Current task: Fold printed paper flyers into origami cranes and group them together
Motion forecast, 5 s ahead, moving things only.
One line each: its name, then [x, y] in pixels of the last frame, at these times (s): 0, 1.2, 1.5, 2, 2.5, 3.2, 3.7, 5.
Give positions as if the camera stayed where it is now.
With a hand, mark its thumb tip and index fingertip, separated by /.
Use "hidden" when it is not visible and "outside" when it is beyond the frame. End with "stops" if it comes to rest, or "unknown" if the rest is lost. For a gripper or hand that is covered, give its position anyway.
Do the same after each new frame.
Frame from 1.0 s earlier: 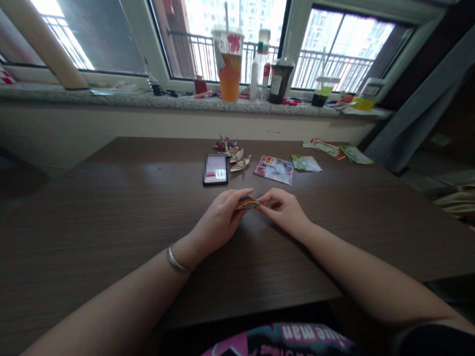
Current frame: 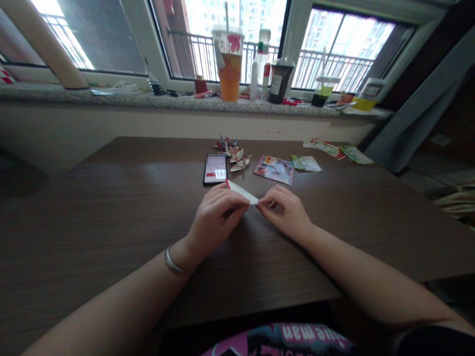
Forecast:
colorful creased paper flyer with white back: [242, 194] [250, 191] [250, 192] [250, 192] [249, 195] stops

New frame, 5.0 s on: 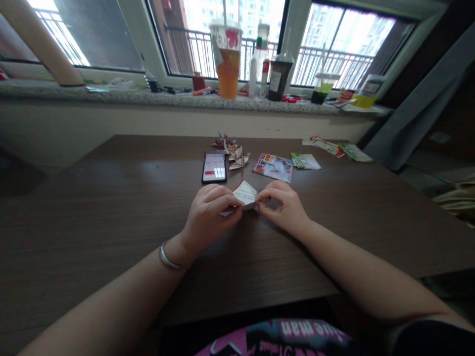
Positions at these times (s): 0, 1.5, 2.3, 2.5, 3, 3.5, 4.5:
left hand: [241, 205]/[239, 208] [241, 204]/[237, 208] [242, 206]/[238, 211] [242, 207]/[237, 212] [231, 200]/[230, 200] [227, 199]/[228, 198] [229, 200]/[233, 200]
right hand: [261, 203]/[258, 204] [256, 200]/[254, 201] [258, 203]/[256, 205] [257, 204]/[257, 206] [263, 204]/[261, 205] [263, 203]/[262, 204] [269, 194]/[265, 176]

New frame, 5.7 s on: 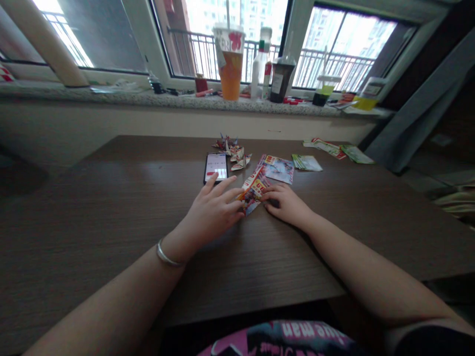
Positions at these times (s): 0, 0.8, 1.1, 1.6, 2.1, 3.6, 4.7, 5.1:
colorful creased paper flyer with white back: [252, 193] [244, 197] [245, 198] [249, 201] stops
left hand: [242, 213]/[246, 207] [229, 196]/[225, 184] [235, 208]/[235, 197] [244, 218]/[251, 206] [247, 225]/[255, 216] [246, 232]/[258, 230] [247, 239]/[259, 229] [249, 241]/[263, 227]
right hand: [266, 205]/[260, 201] [260, 217]/[257, 215] [262, 213]/[254, 206] [266, 214]/[254, 204] [263, 209]/[257, 208] [261, 205]/[259, 205] [264, 200]/[263, 197] [262, 196]/[261, 192]

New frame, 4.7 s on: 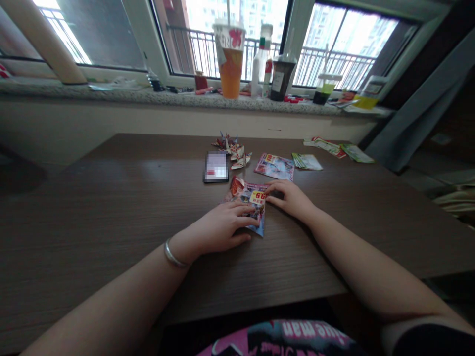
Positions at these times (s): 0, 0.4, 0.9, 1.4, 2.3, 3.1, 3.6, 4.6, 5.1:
left hand: [249, 237]/[260, 227] [251, 239]/[264, 226] [252, 238]/[267, 225] [251, 238]/[266, 225] [252, 237]/[266, 225] [249, 223]/[256, 190] [247, 213]/[248, 176] [250, 206]/[246, 195] [250, 203]/[254, 195]
right hand: [265, 199]/[264, 195] [263, 194]/[262, 190] [265, 192]/[264, 194] [264, 194]/[264, 193] [261, 198]/[264, 198] [263, 198]/[267, 198] [263, 198]/[263, 199] [259, 206]/[254, 200] [259, 202]/[253, 199]

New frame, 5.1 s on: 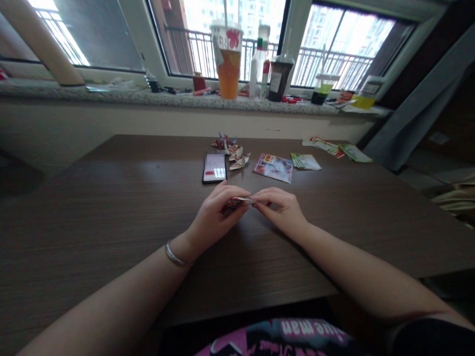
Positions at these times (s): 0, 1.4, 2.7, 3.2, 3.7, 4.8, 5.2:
colorful creased paper flyer with white back: [240, 201] [248, 202] [247, 198] [247, 194] [247, 197] [250, 195] [251, 194]
left hand: [245, 207]/[249, 198] [245, 204]/[244, 203] [246, 207]/[245, 209] [245, 208]/[244, 211] [243, 206]/[240, 213] [244, 205]/[242, 206] [234, 195]/[237, 192]
right hand: [255, 205]/[249, 202] [257, 203]/[253, 203] [255, 206]/[253, 208] [255, 207]/[253, 208] [258, 206]/[255, 207] [260, 205]/[258, 206] [267, 203]/[268, 204]

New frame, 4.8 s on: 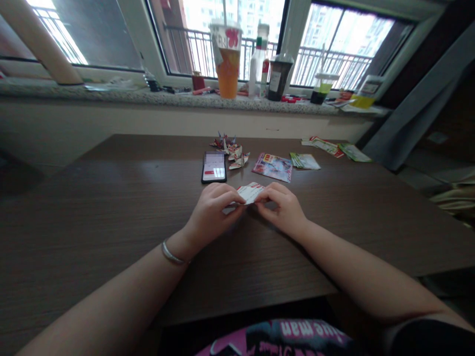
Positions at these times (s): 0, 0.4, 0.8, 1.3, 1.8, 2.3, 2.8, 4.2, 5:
colorful creased paper flyer with white back: [249, 194] [250, 192] [249, 193] [243, 191] [247, 198] [246, 192] [244, 196] [241, 200] [242, 199]
left hand: [243, 204]/[241, 204] [233, 194]/[236, 190] [233, 192]/[234, 189] [233, 197]/[235, 200] [239, 205]/[241, 199] [240, 206]/[245, 199] [236, 203]/[237, 197] [249, 239]/[259, 224] [250, 241]/[261, 224]
right hand: [259, 204]/[257, 205] [267, 201]/[267, 203] [264, 208]/[263, 209] [262, 200]/[257, 193] [262, 199]/[257, 198] [262, 209]/[252, 200] [259, 215]/[249, 213] [261, 201]/[256, 194] [259, 196]/[260, 190]

